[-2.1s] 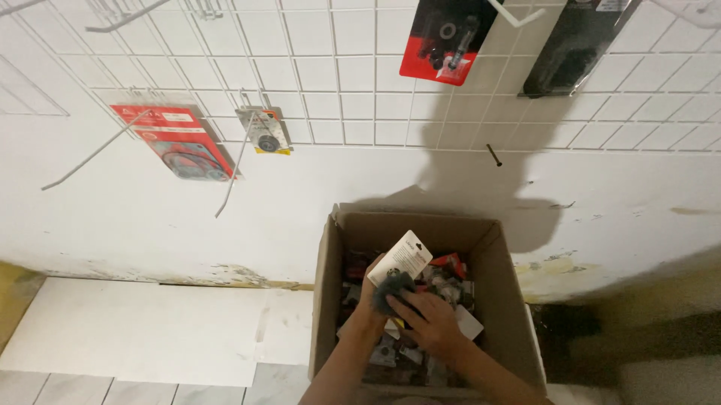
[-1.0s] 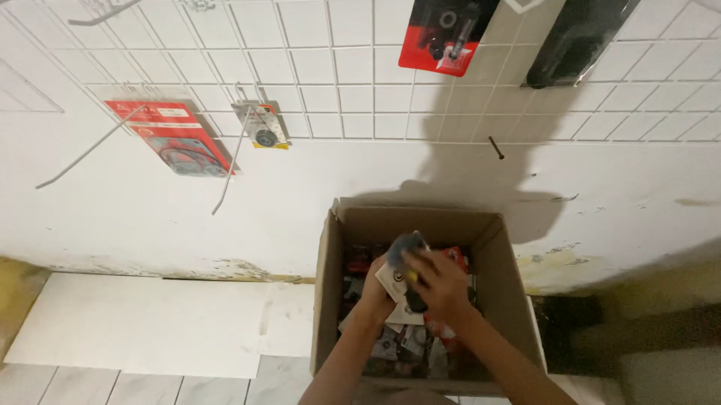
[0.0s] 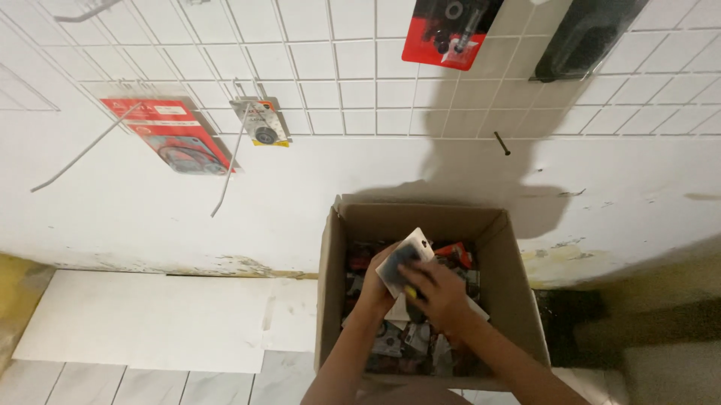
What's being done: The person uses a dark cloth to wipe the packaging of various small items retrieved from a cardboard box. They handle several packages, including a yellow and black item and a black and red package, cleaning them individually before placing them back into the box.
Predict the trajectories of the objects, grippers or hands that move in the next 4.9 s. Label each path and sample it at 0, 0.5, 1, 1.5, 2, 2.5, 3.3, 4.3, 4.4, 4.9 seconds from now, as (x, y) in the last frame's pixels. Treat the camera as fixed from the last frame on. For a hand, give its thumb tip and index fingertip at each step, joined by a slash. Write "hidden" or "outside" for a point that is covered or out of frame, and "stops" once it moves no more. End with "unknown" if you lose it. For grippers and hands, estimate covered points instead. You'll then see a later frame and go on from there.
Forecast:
small white and yellow carded package with ring seal: (406, 260) (400, 262) (402, 255) (407, 268) (405, 274) (414, 262) (404, 276) (409, 266) (416, 268) (421, 262)
dark grey and yellow cloth: (402, 273) (420, 260) (404, 281) (424, 256) (414, 268) (409, 286) (413, 281) (415, 318) (422, 312) (434, 318)
left hand: (394, 250)/(409, 245) (397, 248)/(408, 240) (397, 247)/(410, 239) (405, 251)/(420, 249) (402, 256)/(416, 251) (407, 255)/(420, 246) (402, 261)/(417, 252) (403, 267)/(416, 246) (410, 264)/(417, 245) (413, 270)/(394, 240)
right hand: (406, 288)/(403, 267) (415, 276)/(419, 252) (407, 302)/(406, 280) (422, 266)/(422, 246) (416, 283)/(414, 262) (406, 305)/(409, 284) (410, 289)/(413, 271) (415, 293)/(423, 282) (434, 282)/(432, 278) (440, 287)/(435, 278)

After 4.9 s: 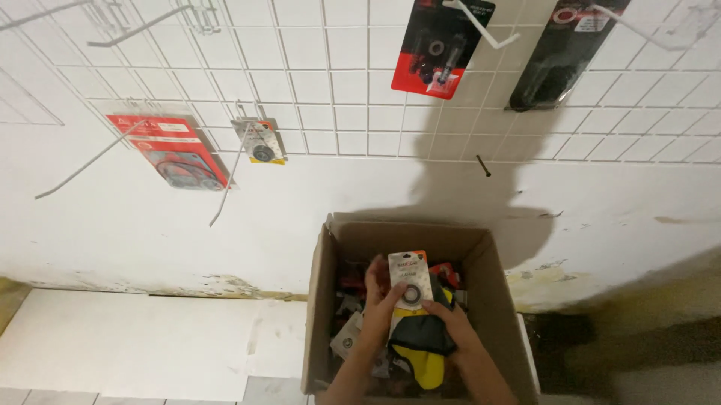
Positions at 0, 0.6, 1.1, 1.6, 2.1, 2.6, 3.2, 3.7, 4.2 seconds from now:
small white and yellow carded package with ring seal: (410, 279) (393, 274) (403, 276) (400, 269) (401, 266) (391, 262) (402, 284) (394, 278) (403, 290)
dark grey and yellow cloth: (424, 335) (434, 296) (416, 275) (399, 276) (394, 279) (394, 290) (431, 279) (404, 286) (413, 279)
left hand: (402, 286)/(383, 257) (387, 276)/(393, 259) (399, 288)/(411, 267) (370, 266)/(408, 270) (360, 261)/(401, 268) (375, 264)/(398, 266) (389, 277)/(391, 269) (388, 282)/(384, 269) (403, 277)/(397, 265)
right hand: (429, 304)/(424, 296) (438, 291)/(453, 268) (430, 286)/(418, 256) (413, 296)/(395, 271) (401, 288)/(389, 273) (400, 308)/(388, 294) (444, 294)/(422, 273) (422, 311)/(393, 284) (428, 298)/(402, 270)

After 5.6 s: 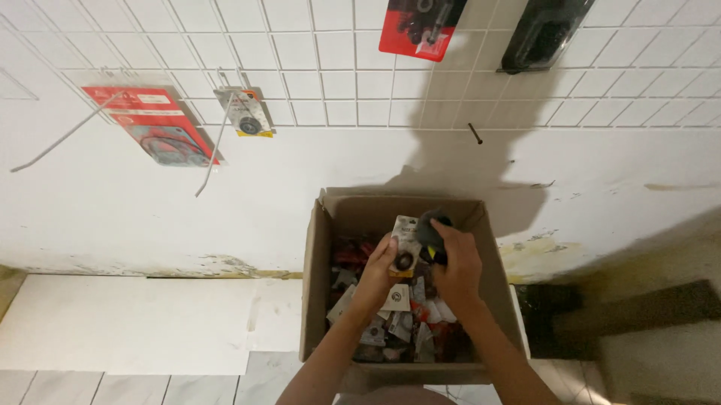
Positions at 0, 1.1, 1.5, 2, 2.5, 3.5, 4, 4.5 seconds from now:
small white and yellow carded package with ring seal: (406, 246) (399, 254) (400, 256) (386, 261) (393, 256) (383, 243) (389, 248) (394, 250)
dark grey and yellow cloth: (431, 235) (414, 233) (414, 237) (411, 259) (417, 243) (406, 277) (415, 267) (417, 267)
left hand: (395, 239)/(400, 226) (382, 230)/(409, 233) (383, 233)/(413, 235) (369, 241)/(384, 242) (374, 243)/(381, 235) (364, 239)/(386, 230) (372, 243)/(386, 234) (381, 237)/(379, 236)
right hand: (447, 245)/(429, 221) (428, 263)/(407, 230) (426, 265)/(407, 231) (421, 271)/(402, 251) (423, 268)/(407, 239) (415, 297)/(403, 267) (423, 289)/(409, 258) (429, 286)/(415, 256)

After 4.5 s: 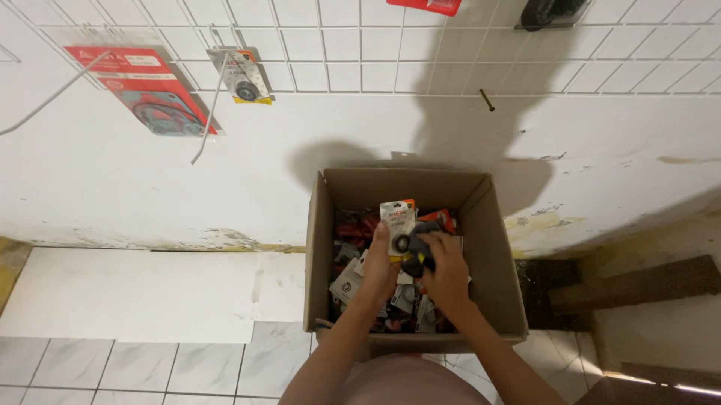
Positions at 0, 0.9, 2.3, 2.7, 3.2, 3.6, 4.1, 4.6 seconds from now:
small white and yellow carded package with ring seal: (398, 230) (393, 230) (406, 242) (406, 242) (402, 245) (407, 241) (401, 245) (400, 245)
dark grey and yellow cloth: (420, 246) (420, 258) (423, 226) (420, 228) (415, 230) (422, 217) (408, 237) (412, 236)
left hand: (384, 216)/(382, 215) (372, 225)/(394, 217) (391, 228)/(409, 229) (394, 228)/(410, 230) (391, 229)/(409, 230) (392, 228)/(408, 232) (379, 233)/(402, 233) (390, 225)/(403, 228)
right hand: (432, 265)/(418, 235) (433, 269)/(420, 244) (438, 248)/(419, 221) (433, 260)/(417, 229) (431, 260)/(409, 228) (434, 247)/(415, 216) (426, 263)/(400, 233) (425, 268)/(401, 236)

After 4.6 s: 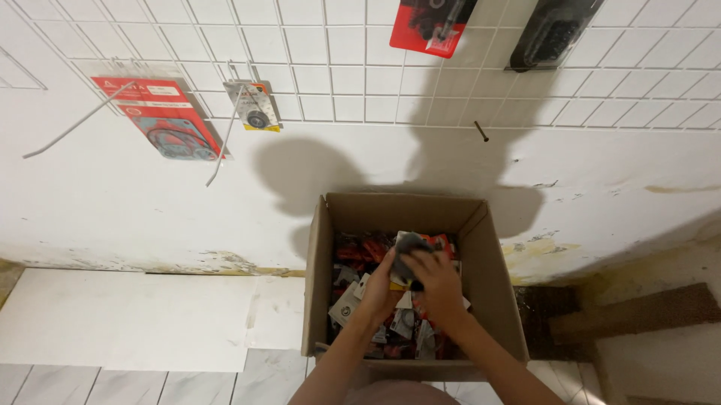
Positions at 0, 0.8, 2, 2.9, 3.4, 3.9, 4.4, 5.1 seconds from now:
small white and yellow carded package with ring seal: (400, 266) (404, 261) (396, 240) (398, 255) (406, 269) (402, 269) (405, 268) (406, 262)
dark grey and yellow cloth: (411, 256) (443, 244) (403, 262) (415, 256) (418, 248) (411, 247) (417, 241) (428, 238)
left hand: (390, 245)/(403, 248) (388, 250)/(397, 251) (376, 236)/(394, 237) (396, 257)/(392, 236) (403, 265)/(399, 246) (402, 264)/(400, 240) (407, 267)/(401, 248) (404, 261)/(402, 241)
right hand: (424, 288)/(401, 256) (451, 269)/(439, 236) (410, 268)/(391, 263) (416, 266)/(414, 242) (420, 261)/(405, 244) (424, 263)/(406, 244) (432, 253)/(413, 233) (438, 253)/(418, 232)

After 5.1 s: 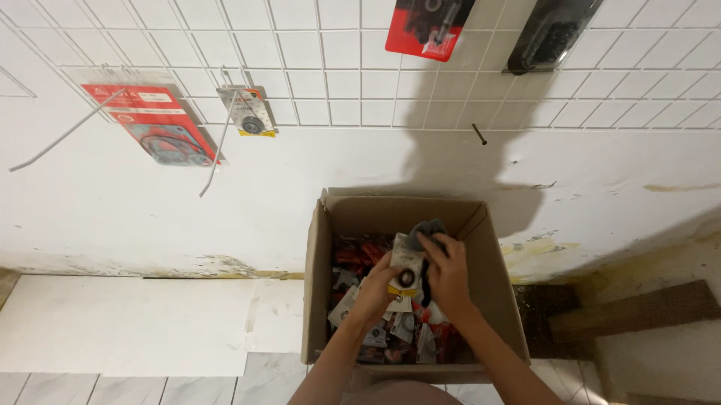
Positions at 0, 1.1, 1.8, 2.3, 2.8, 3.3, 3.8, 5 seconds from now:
small white and yellow carded package with ring seal: (406, 266) (398, 260) (387, 243) (402, 254) (381, 247) (340, 236) (229, 222) (238, 137)
dark grey and yellow cloth: (427, 241) (424, 232) (412, 269) (418, 238) (405, 283) (380, 273) stops
left hand: (403, 265)/(401, 244) (393, 260)/(392, 243) (378, 246)/(386, 230) (396, 239)/(395, 233) (366, 243)/(367, 236) (333, 235)/(329, 216) (211, 216)/(209, 209) (216, 126)/(214, 123)
right hand: (437, 255)/(417, 235) (437, 251)/(415, 230) (421, 293)/(403, 268) (419, 247)/(409, 226) (410, 274)/(406, 270) (357, 233)/(353, 230) (251, 214)/(249, 207) (256, 136)/(258, 128)

